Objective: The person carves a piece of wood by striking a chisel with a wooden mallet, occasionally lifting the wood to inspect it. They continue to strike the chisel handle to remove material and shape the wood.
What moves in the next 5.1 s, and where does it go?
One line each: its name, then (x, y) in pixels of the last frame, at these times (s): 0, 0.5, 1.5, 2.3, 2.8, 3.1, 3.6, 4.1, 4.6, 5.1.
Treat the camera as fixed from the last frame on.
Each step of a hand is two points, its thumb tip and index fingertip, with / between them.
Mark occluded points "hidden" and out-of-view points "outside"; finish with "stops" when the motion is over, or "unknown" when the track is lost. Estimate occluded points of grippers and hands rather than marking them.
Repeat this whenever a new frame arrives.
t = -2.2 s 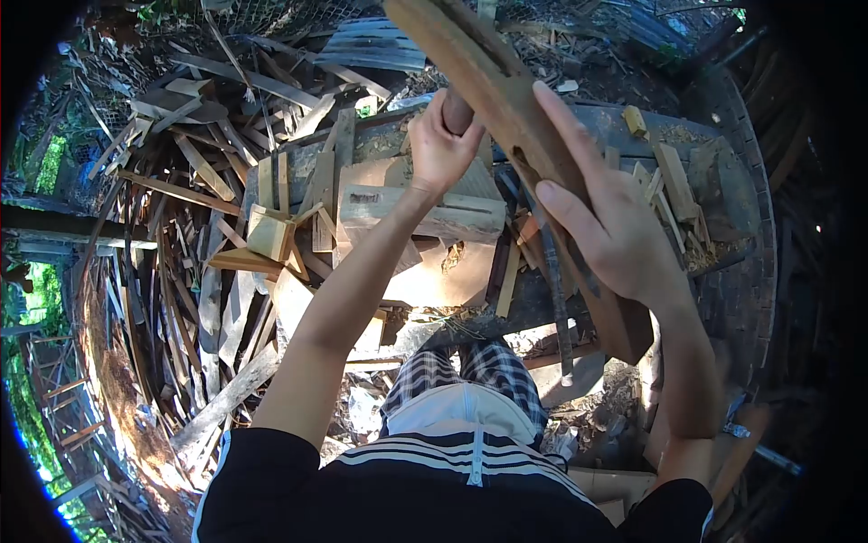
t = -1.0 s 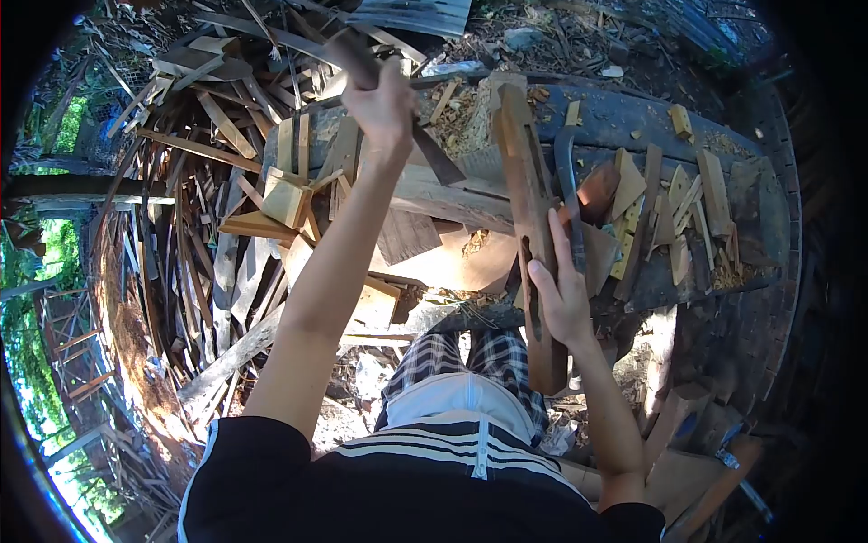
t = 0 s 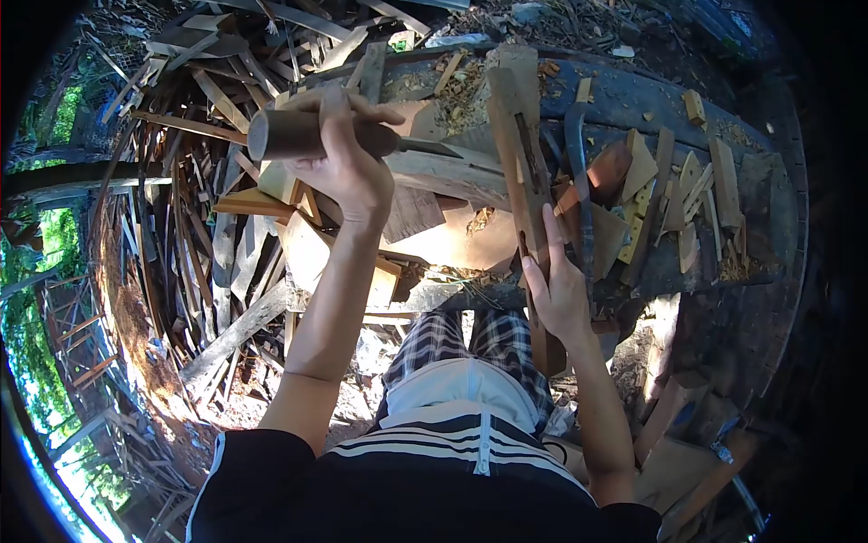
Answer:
chisel with round wooden handle: (364, 138) (404, 142) (408, 170) (444, 218) (420, 182) (426, 185) (428, 181) (431, 193) (444, 189) (447, 157)
long slotted wooden beam (mallet): (529, 217) (532, 218) (531, 216) (530, 214) (530, 215) (529, 216) (529, 213) (528, 214) (529, 214) (615, 193)
left hand: (337, 85)/(324, 92) (394, 88)/(389, 107) (417, 132)/(418, 141) (498, 224)/(473, 192) (477, 180)/(459, 160) (482, 179)/(463, 159) (480, 180)/(461, 158) (492, 193)/(471, 171) (504, 185)/(480, 171) (500, 143)/(486, 150)
right hand: (529, 263)/(549, 208) (526, 261)/(556, 208) (522, 265)/(551, 211) (522, 264)/(550, 212) (520, 265)/(551, 212) (520, 264)/(550, 212) (521, 264)/(549, 213) (519, 265)/(549, 212) (518, 265)/(548, 213) (567, 301)/(673, 232)

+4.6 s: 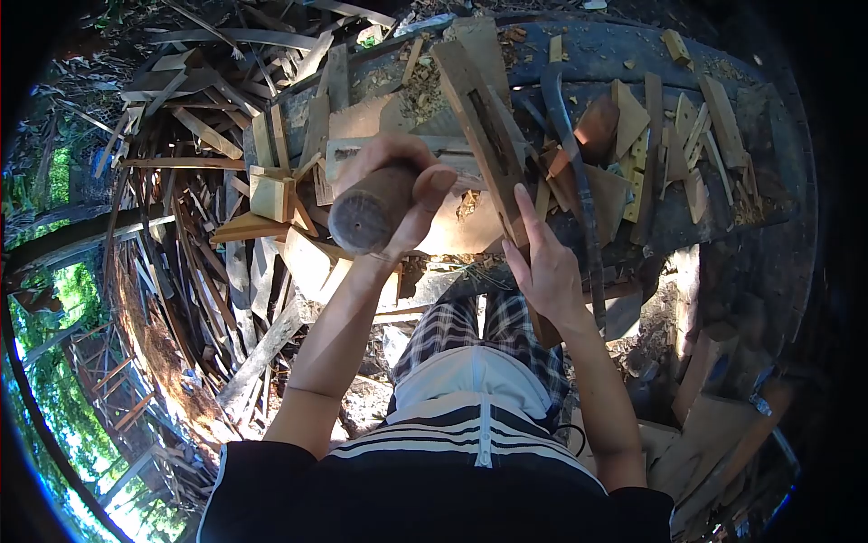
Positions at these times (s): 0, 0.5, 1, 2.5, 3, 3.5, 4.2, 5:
chisel with round wooden handle: (389, 190) (391, 155) (386, 151) (328, 198) (292, 140) (361, 43) (372, 32) (357, 40)
long slotted wooden beam (mallet): (506, 191) (544, 160) (448, 285) (503, 195) stops
left hand: (450, 172)/(426, 161) (442, 127)/(430, 138) (437, 125)/(424, 122) (306, 177)/(302, 180) (212, 100)/(245, 111) outside/(370, 22) outside/(386, 19) outside/(366, 22)
right hand: (505, 246)/(525, 187) (525, 291)/(624, 196) (524, 372)/(563, 297) (511, 247)/(527, 180) (514, 247)/(527, 180) (514, 246)/(529, 182) (512, 246)/(528, 185) (514, 248)/(527, 190)

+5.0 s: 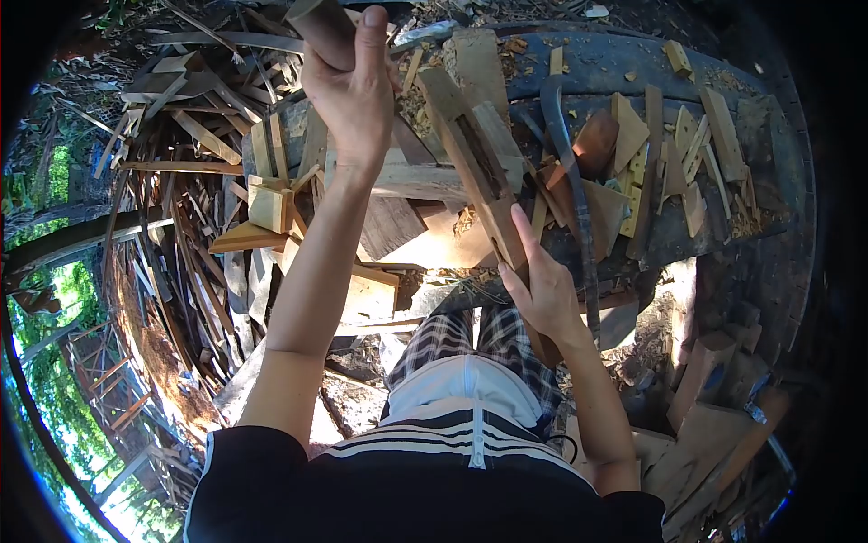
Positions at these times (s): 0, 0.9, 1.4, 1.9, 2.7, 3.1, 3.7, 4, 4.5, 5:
chisel with round wooden handle: (353, 65) (393, 64) (400, 63) (403, 66) (350, 81) (291, 112) (325, 82) (335, 77) (353, 67) (367, 67)
long slotted wooden beam (mallet): (495, 213) (495, 128) (643, 66) (521, 119) (504, 196) (499, 200) (499, 200) (499, 199) (500, 199) (549, 136)
left hand: (371, 13)/(362, 45) (437, 41)/(400, 24) (449, 40)/(408, 36) (453, 34)/(406, 23) (368, 21)/(357, 40) (291, 43)/(285, 72) (353, 35)/(340, 62) (363, 34)/(351, 58) (386, 27)/(373, 52) (407, 35)/(377, 44)
right hand: (508, 270)/(522, 213) (544, 165)/outside (554, 101)/outside (539, 194)/outside (512, 249)/(531, 185) (506, 253)/(525, 190) (504, 255)/(525, 193) (502, 254)/(523, 194) (501, 255)/(525, 196) (563, 195)/(603, 90)

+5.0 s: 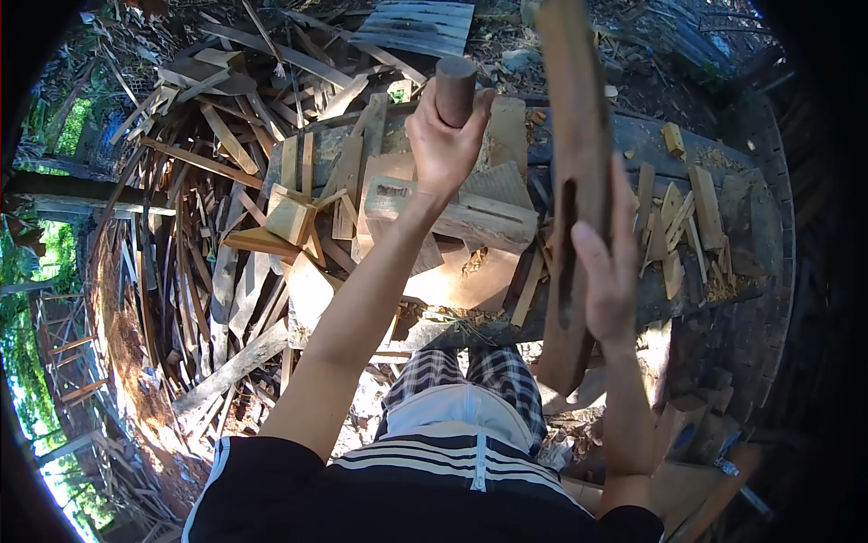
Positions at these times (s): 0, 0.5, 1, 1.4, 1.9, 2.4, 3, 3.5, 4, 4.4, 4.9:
chisel with round wooden handle: (453, 109) (456, 115) (443, 141) (336, 150) (398, 158) (403, 182) (441, 192) (447, 211) (481, 245) (434, 197) (445, 199)
long slotted wooden beam (mallet): (580, 183) (645, 183) (546, 242) (523, 253) (518, 250) stops
left hand: (491, 94)/(463, 94) (488, 106)/(460, 95) (490, 140)/(473, 143) (288, 93)/(312, 90) (423, 151)/(398, 125) (390, 131)/(376, 138) (452, 158)/(427, 163) (462, 188)/(429, 183) (526, 226)/(500, 220) (444, 156)/(432, 170) (458, 157)/(441, 178)
right hand: (586, 223)/(618, 157) (604, 221)/(605, 67) (549, 278)/(571, 213) (520, 297)/(546, 242) (517, 297)/(543, 244) stops

